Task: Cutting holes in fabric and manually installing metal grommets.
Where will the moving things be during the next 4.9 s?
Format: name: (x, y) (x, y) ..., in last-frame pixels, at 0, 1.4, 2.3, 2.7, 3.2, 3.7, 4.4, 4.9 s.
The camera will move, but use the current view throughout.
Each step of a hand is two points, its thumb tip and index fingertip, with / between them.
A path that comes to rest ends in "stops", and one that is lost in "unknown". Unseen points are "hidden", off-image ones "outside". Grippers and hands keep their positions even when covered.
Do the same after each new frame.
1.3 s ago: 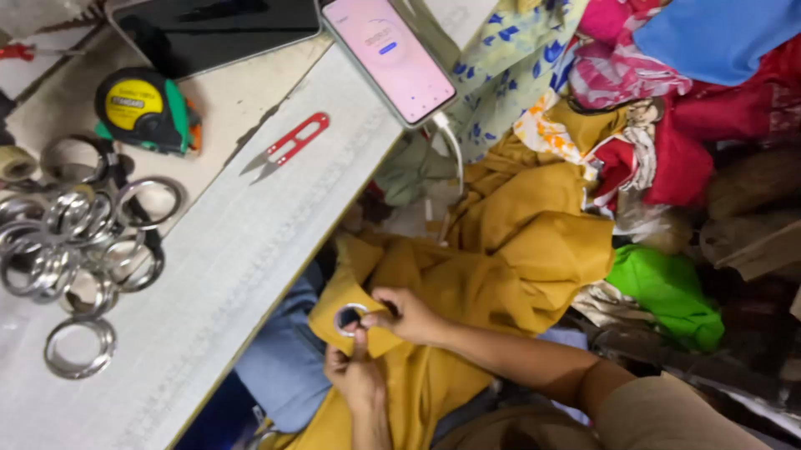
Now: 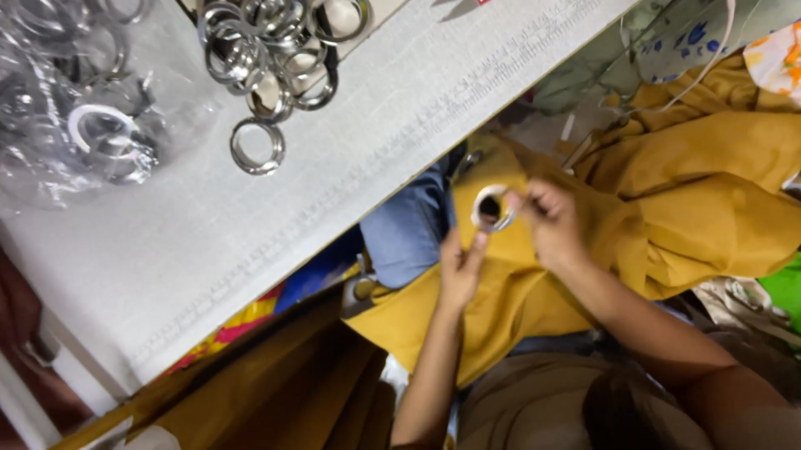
mustard yellow curtain fabric: (576, 244) (516, 273) (518, 254) (521, 254) stops
red thread snips: (473, 4) hidden (509, 241) (518, 243) (499, 233) (515, 259) (509, 244) (504, 233)
silver metal grommet: (494, 207) (400, 215) stops
left hand: (483, 228)/(485, 219) (472, 267)/(464, 241) (489, 223)/(480, 215) (494, 226)/(493, 225) (495, 226)/(494, 224) (504, 235)/(499, 232) (504, 234)/(500, 228) (502, 229)/(502, 230)
right hand: (506, 190)/(517, 208) (473, 115)/outside (529, 236)/(520, 218) (531, 236)/(522, 230) (525, 228)/(539, 252) (519, 232)/(533, 256) (522, 228)/(528, 251) (533, 221)/(533, 245)

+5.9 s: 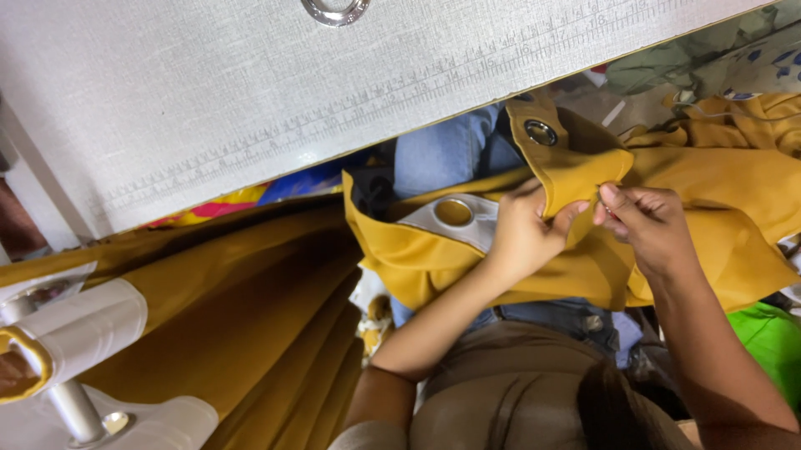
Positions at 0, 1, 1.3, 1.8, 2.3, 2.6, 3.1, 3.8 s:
mustard yellow curtain fabric: (588, 238) (589, 239) (589, 240) (595, 242) (594, 246) (592, 248) (578, 254) (573, 245)
red thread snips: (612, 215) hidden hidden (644, 207) (634, 218) (626, 224) (606, 226) (616, 215)
left hand: (579, 202)/(576, 193) (586, 210)/(584, 201) (578, 212)/(573, 202) (571, 225)/(571, 212) (564, 237)/(562, 231) (560, 245)/(555, 237) (564, 223)/(553, 223) (557, 195)/(535, 215)
right hand: (605, 191)/(597, 217) (609, 193)/(602, 215) (604, 196)/(598, 215) (597, 212)/(594, 221) (586, 225)/(621, 245) (580, 232)/(606, 248) (573, 240)/(617, 221) (578, 222)/(625, 225)

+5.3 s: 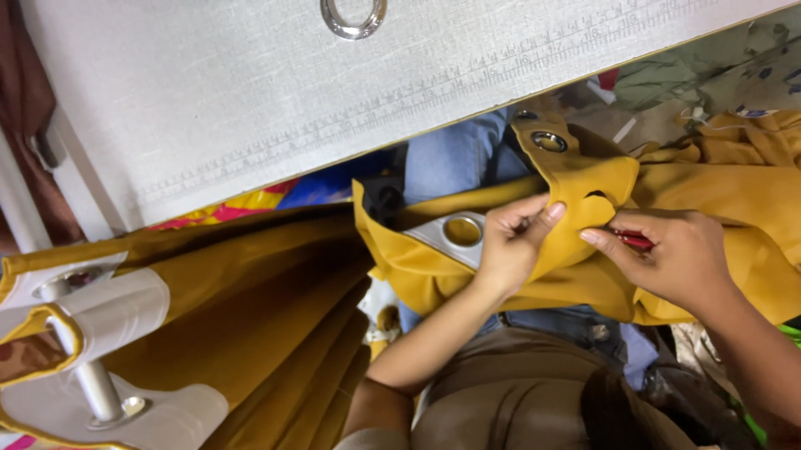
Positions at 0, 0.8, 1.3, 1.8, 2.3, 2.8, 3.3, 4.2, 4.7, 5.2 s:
mustard yellow curtain fabric: (576, 238) (583, 243) (586, 246) (585, 246) (591, 203) (584, 199) (576, 200) (586, 227) (581, 231) (565, 249)
red thread snips: (630, 239) (630, 231) (629, 233) (594, 214) (595, 216) (594, 231) (592, 224) (695, 2) stops
left hand: (560, 208)/(566, 213) (568, 201)/(575, 189) (568, 202)/(579, 208) (571, 206)/(573, 230) (578, 213)/(578, 247) (576, 211)/(578, 242) (566, 208)/(566, 235) (541, 178)/(542, 177) (541, 185)/(540, 176) (537, 211)/(554, 185)
right hand: (590, 235)/(606, 232) (596, 220)/(634, 209) (595, 213)/(634, 215) (596, 211)/(630, 219) (588, 219)/(617, 226) (591, 211)/(611, 224) (609, 202)/(606, 228) (619, 333)/(628, 405) (614, 362)/(632, 381) unknown

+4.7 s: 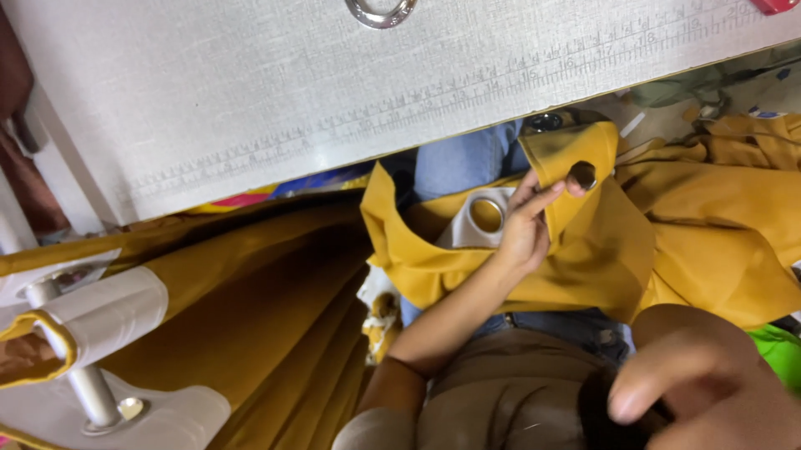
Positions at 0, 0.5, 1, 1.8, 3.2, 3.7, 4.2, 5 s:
mustard yellow curtain fabric: (601, 238) (588, 259) (597, 256) (607, 250) (596, 267) (591, 253) (572, 246) (599, 241)
silver metal grommet: hidden hidden (607, 209) (593, 205) (580, 236) (590, 205) (583, 182) (626, 137)
left hand: (561, 188)/(561, 177) (562, 218)/(579, 190) (562, 207)/(575, 180) (573, 207)/(578, 200) (580, 214)/(576, 225) (579, 211)/(587, 196) (572, 184)/(569, 164) (468, 239)/(480, 233)

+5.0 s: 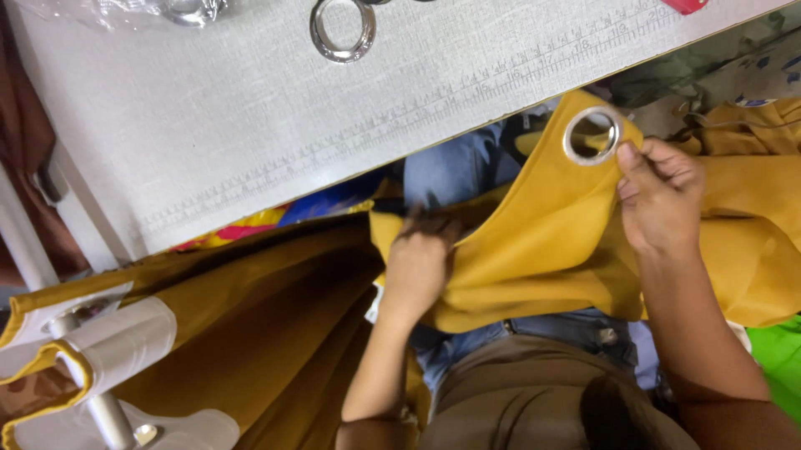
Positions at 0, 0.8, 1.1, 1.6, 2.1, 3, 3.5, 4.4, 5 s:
mustard yellow curtain fabric: (576, 238) (580, 245) (596, 233) (648, 236) (717, 148) (654, 180) (656, 184) stops
red thread snips: (685, 5) (685, 5) outside (552, 346) (584, 313) (641, 253) (640, 223) (612, 207) (631, 236)
silver metal grommet: (591, 136) hidden hidden hidden hidden (551, 115) stops
left hand: (451, 248)/(463, 241) (583, 224)/(568, 191) (596, 189)/(586, 156) (774, 115)/(777, 102) unknown
right hand: (621, 147)/(621, 157) (612, 109)/(613, 103) (549, 90)/outside (561, 333)/(566, 316) (574, 222)/(601, 220) (605, 252)/(625, 219) (620, 215)/(630, 203) (617, 201)/(611, 195) (616, 203)/(622, 237)

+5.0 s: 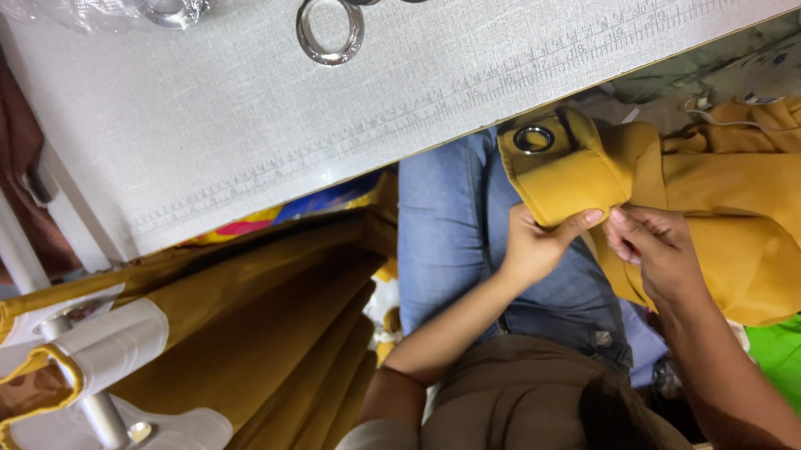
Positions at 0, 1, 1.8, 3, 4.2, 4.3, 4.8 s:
mustard yellow curtain fabric: (657, 194) (669, 191) (667, 196) (661, 198) (707, 194) (708, 191) (704, 187)
red thread snips: (627, 245) hidden hidden (672, 226) (629, 238) (630, 232) (636, 230)
left hand: (596, 215)/(590, 202) (624, 229)/(616, 217) (623, 228)/(607, 221) (596, 241)/(587, 222) (600, 227)/(593, 220) (600, 221)/(597, 214) (607, 212)/(597, 210)
right hand: (614, 211)/(619, 245) (646, 209)/(636, 236) (643, 207)/(666, 249) (622, 222)/(661, 246) (599, 246)/(654, 239) (601, 239)/(656, 235) (605, 230)/(655, 237)

